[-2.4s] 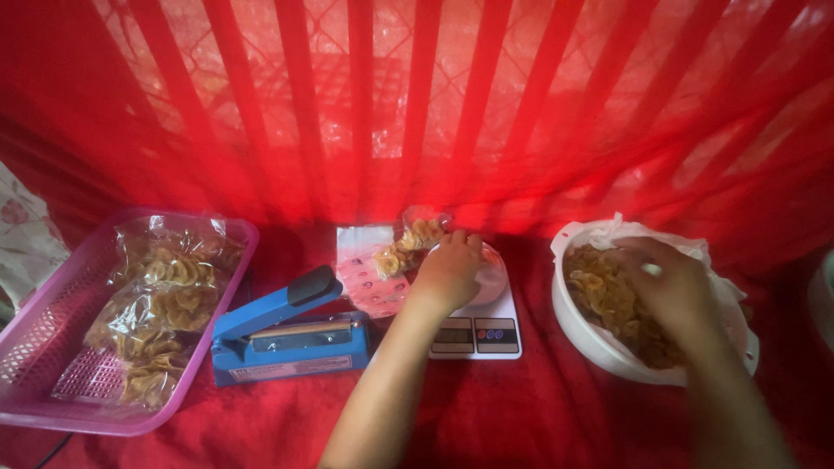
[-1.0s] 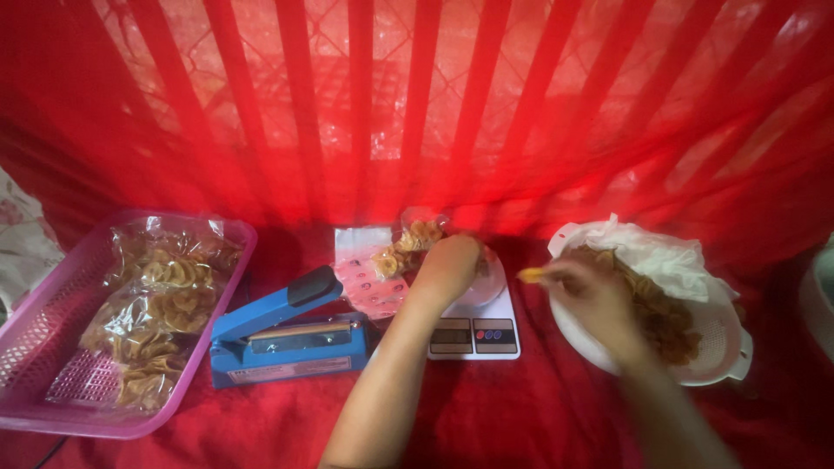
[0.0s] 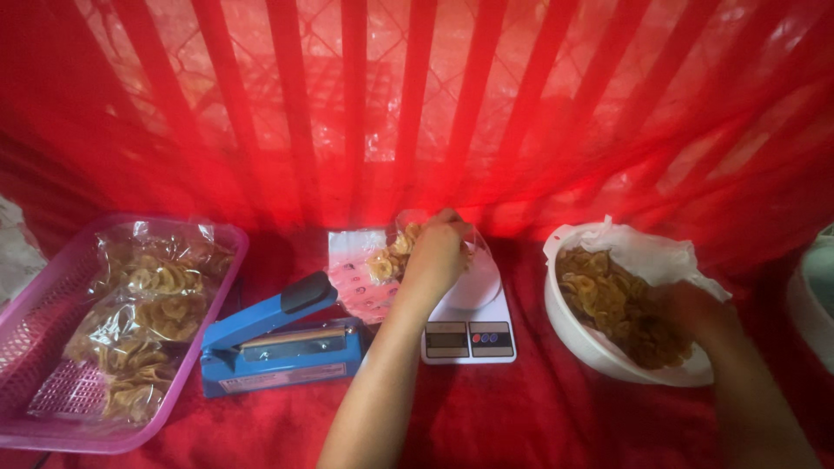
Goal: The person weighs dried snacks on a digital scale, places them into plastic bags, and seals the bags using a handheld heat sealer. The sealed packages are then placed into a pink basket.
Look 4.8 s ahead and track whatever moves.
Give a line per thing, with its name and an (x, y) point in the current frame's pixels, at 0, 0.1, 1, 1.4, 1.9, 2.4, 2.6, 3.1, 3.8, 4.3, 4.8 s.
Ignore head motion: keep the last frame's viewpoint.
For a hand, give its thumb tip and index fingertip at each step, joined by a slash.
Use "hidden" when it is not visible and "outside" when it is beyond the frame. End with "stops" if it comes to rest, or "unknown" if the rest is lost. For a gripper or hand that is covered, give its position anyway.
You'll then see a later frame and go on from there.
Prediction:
clear plastic bag of dried chips: (467, 253) (467, 252) (467, 265) (467, 265) (467, 248) (466, 275) (466, 279) (473, 280) (469, 273) stops
left hand: (462, 256)/(473, 243) (463, 253)/(472, 239) (459, 253)/(473, 240) (460, 262)/(475, 241) (457, 250)/(465, 242) (464, 274)/(475, 270) (458, 266)/(470, 260) (470, 286)/(480, 284) (464, 286)/(472, 283) (460, 279)/(473, 276) (464, 276)/(467, 279)
right hand: (650, 303)/(647, 304) (651, 308)/(647, 310) (488, 258)/(477, 240) (495, 264)/(484, 251) (495, 265)/(485, 239) (521, 279)/(522, 277) (553, 258)/(547, 247) (491, 352)/(475, 326) (475, 304)/(469, 287) (495, 304)/(492, 297) (606, 256)/(613, 235)

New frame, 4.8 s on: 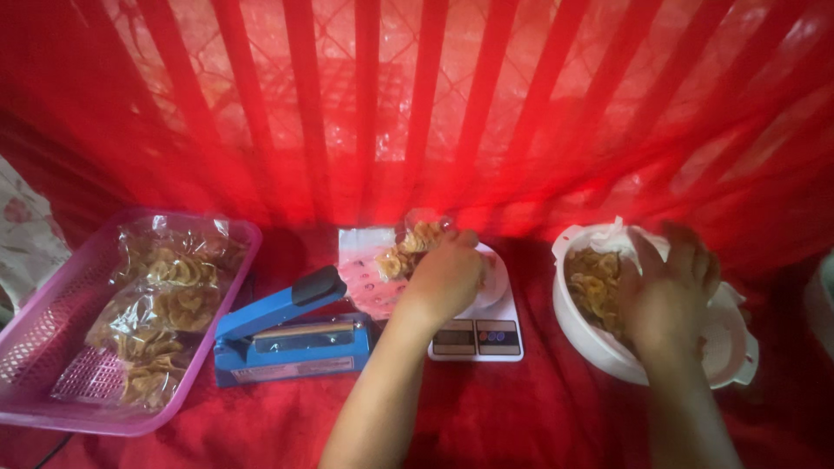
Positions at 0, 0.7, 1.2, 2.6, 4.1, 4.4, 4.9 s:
left hand: (480, 278)/(483, 281) (484, 288)/(486, 268) (484, 284)/(484, 273) (472, 292)/(475, 289) (464, 279)/(472, 278) (451, 273)/(454, 272) (484, 290)/(486, 293)
right hand: (626, 262)/(634, 241) (508, 315)/(510, 307) (643, 289)/(633, 283) (656, 299)/(650, 299) (595, 297)/(591, 294) (502, 317)/(502, 309) (569, 287)/(567, 271)

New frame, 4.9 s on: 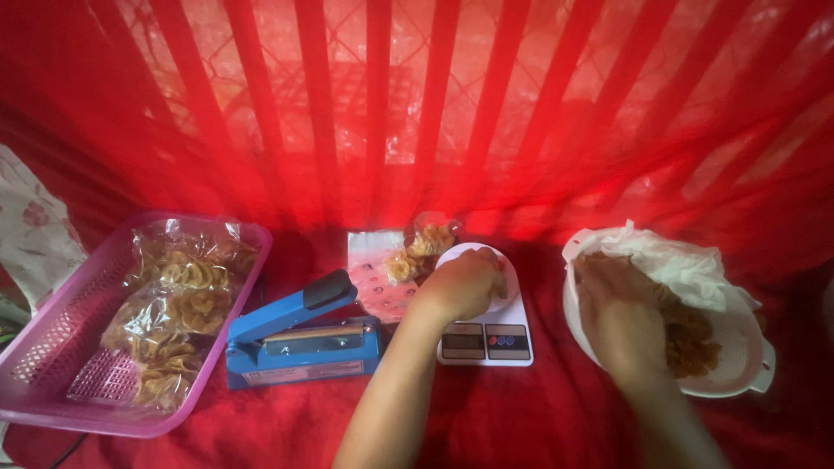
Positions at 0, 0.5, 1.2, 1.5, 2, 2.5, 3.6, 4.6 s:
clear plastic bag of dried chips: (496, 279) (497, 269) (499, 277) (482, 280) (485, 295) (514, 253) (514, 237) (510, 246)
left hand: (493, 290)/(495, 293) (477, 286)/(490, 277) (471, 268)/(464, 263) (462, 268)/(456, 261) (469, 276)/(460, 271) (493, 255)/(483, 193) (502, 215)/(508, 222) (509, 228)/(512, 228)
right hand: (578, 286)/(576, 271) (544, 332)/(527, 306) (528, 276)/(531, 273) (513, 273)/(521, 272) (515, 286)/(519, 279) (541, 236)/(537, 228) (545, 222)/(532, 223) (537, 222)/(530, 218)

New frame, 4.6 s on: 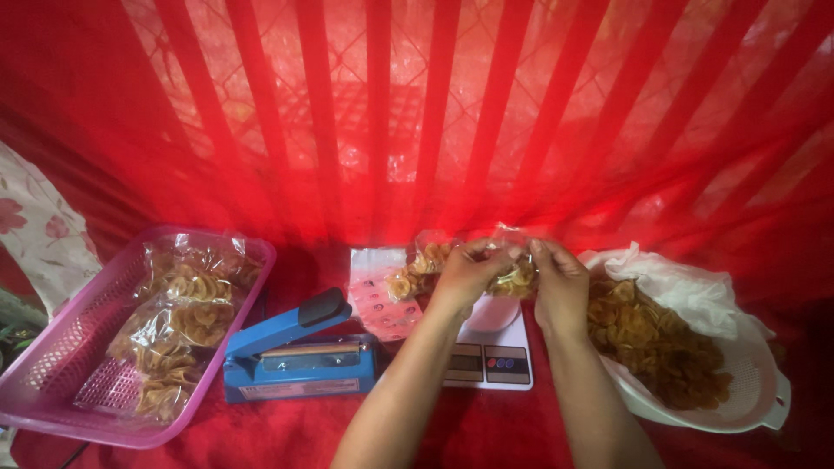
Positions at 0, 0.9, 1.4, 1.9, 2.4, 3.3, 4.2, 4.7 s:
clear plastic bag of dried chips: (511, 267) (504, 271) (461, 292) (301, 362) (301, 367) (288, 361) (283, 371) (277, 371)
left hand: (509, 249)/(512, 249) (490, 244)/(497, 251) (390, 321)/(397, 308) (297, 389)/(288, 365) (285, 382)/(280, 359) (288, 376)/(272, 370) (292, 378)/(259, 370) (295, 380)/(251, 371)
right hand: (538, 244)/(531, 239) (543, 247)/(530, 236) (468, 256)/(450, 258) (311, 354)/(287, 346) (320, 376)/(295, 373) (304, 370)/(266, 346) (283, 372)/(242, 360) (290, 368)/(256, 354)

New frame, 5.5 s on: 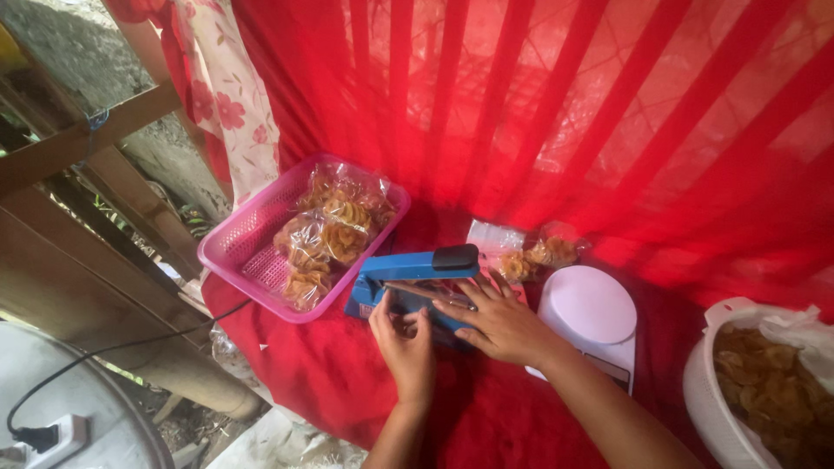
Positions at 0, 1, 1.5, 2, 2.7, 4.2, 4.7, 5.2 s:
clear plastic bag of dried chips: (420, 294) (428, 280) (426, 281) (428, 279) (427, 279) (434, 295) (430, 287) (433, 284)
left hand: (423, 313)/(390, 293) (425, 311)/(392, 290) (420, 313)/(388, 296) (419, 305)/(426, 317) (418, 304)/(424, 316) (432, 305)/(439, 317) stops
right hand: (458, 334)/(437, 303) (462, 305)/(449, 283) (464, 305)/(451, 287) (465, 306)/(452, 289) (478, 310)/(454, 289) (466, 294)/(446, 273) (469, 315)/(452, 291) (466, 308)/(455, 289)

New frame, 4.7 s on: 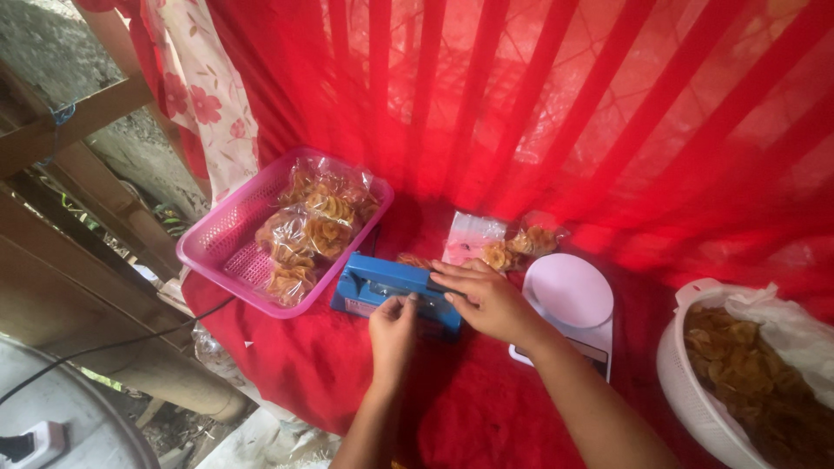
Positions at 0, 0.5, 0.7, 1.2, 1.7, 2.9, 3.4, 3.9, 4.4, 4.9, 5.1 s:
clear plastic bag of dried chips: (412, 276) (415, 274) (414, 273) (414, 270) (415, 270) (567, 282) (567, 283) (561, 283) (569, 280) (567, 281) (567, 274)
left hand: (413, 295)/(419, 307) (416, 297)/(421, 306) (417, 296)/(421, 306) (417, 296)/(420, 308) (417, 295)/(423, 307) (557, 253)/(541, 223) (568, 273)/(573, 260) (551, 256)/(557, 256) (564, 264)/(567, 257) (566, 262)/(571, 257) (548, 251)/(556, 244)
right hand: (450, 301)/(433, 278) (448, 295)/(436, 276) (447, 294)/(436, 277) (448, 292)/(437, 276) (449, 292)/(437, 274) (565, 277)/(562, 259) (577, 272)/(568, 259) (575, 277)/(566, 263) (576, 275)/(564, 267) (578, 277)/(566, 271) (590, 278)/(569, 267)

